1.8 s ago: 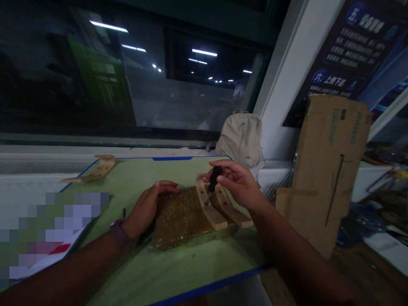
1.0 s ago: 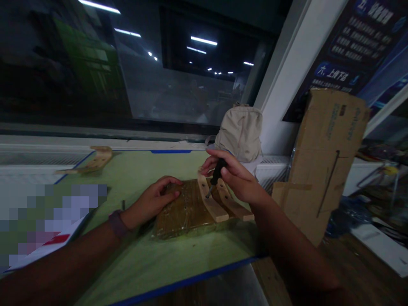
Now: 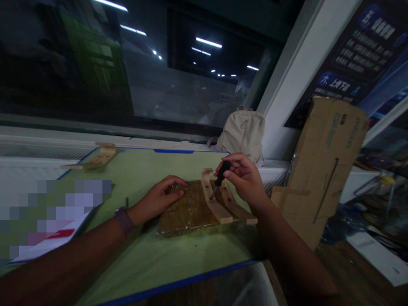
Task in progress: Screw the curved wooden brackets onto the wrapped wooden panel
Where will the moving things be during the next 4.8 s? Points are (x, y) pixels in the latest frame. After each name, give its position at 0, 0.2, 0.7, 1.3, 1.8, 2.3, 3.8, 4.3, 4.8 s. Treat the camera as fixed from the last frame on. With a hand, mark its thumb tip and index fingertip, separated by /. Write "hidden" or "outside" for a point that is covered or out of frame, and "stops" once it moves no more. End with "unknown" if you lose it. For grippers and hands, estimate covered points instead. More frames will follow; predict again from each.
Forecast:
right hand: (223, 173)/(224, 162) (225, 172)/(221, 160) (228, 174)/(225, 165) (223, 177)/(216, 157) (219, 176)/(219, 164) (221, 180)/(216, 161) stops

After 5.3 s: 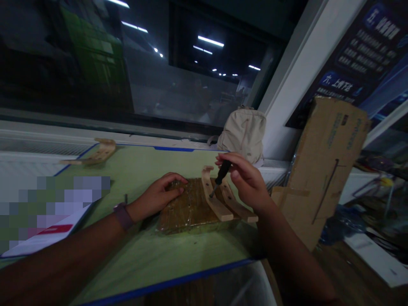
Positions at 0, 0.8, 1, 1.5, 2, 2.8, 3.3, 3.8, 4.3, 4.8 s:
right hand: (227, 174)/(219, 159) (219, 177)/(225, 159) (223, 177)/(216, 162) (226, 177)/(218, 162) (226, 174)/(223, 162) (230, 170)/(236, 163) (232, 173)/(230, 165) (227, 175)/(229, 165) (226, 176)/(221, 157) (229, 173)/(233, 166)

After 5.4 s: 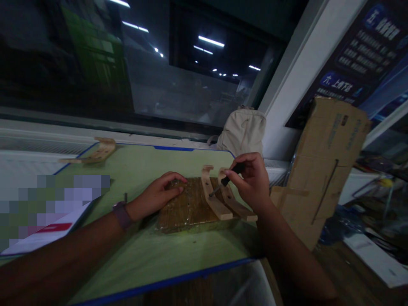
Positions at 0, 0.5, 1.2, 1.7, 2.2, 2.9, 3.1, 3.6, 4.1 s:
right hand: (223, 173)/(236, 166) (227, 173)/(227, 156) (228, 171)/(234, 161) (228, 171)/(227, 161) (223, 178)/(227, 159) (227, 172)/(224, 159) (224, 175)/(236, 163) (224, 175)/(233, 161) (224, 176)/(224, 159)

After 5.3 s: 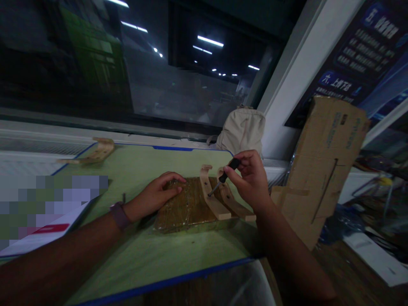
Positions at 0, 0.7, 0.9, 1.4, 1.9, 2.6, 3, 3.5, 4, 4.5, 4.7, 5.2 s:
right hand: (222, 168)/(234, 160) (224, 176)/(228, 162) (226, 169)/(232, 162) (224, 171)/(232, 162) (225, 171)/(237, 163) (230, 173)/(227, 164) (224, 173)/(230, 164) (224, 173)/(225, 153) (225, 170)/(232, 162) (221, 175)/(224, 161) (221, 175)/(228, 162) (223, 170)/(232, 160)

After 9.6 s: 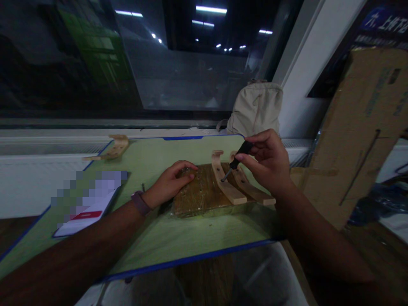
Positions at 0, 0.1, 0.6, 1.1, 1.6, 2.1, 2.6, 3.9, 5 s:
right hand: (235, 156)/(247, 143) (239, 159)/(244, 147) (242, 158)/(246, 151) (239, 157)/(247, 148) (241, 153)/(250, 145) (237, 151)/(252, 143) (237, 154)/(252, 144) (245, 154)/(232, 135) (239, 153)/(241, 142)

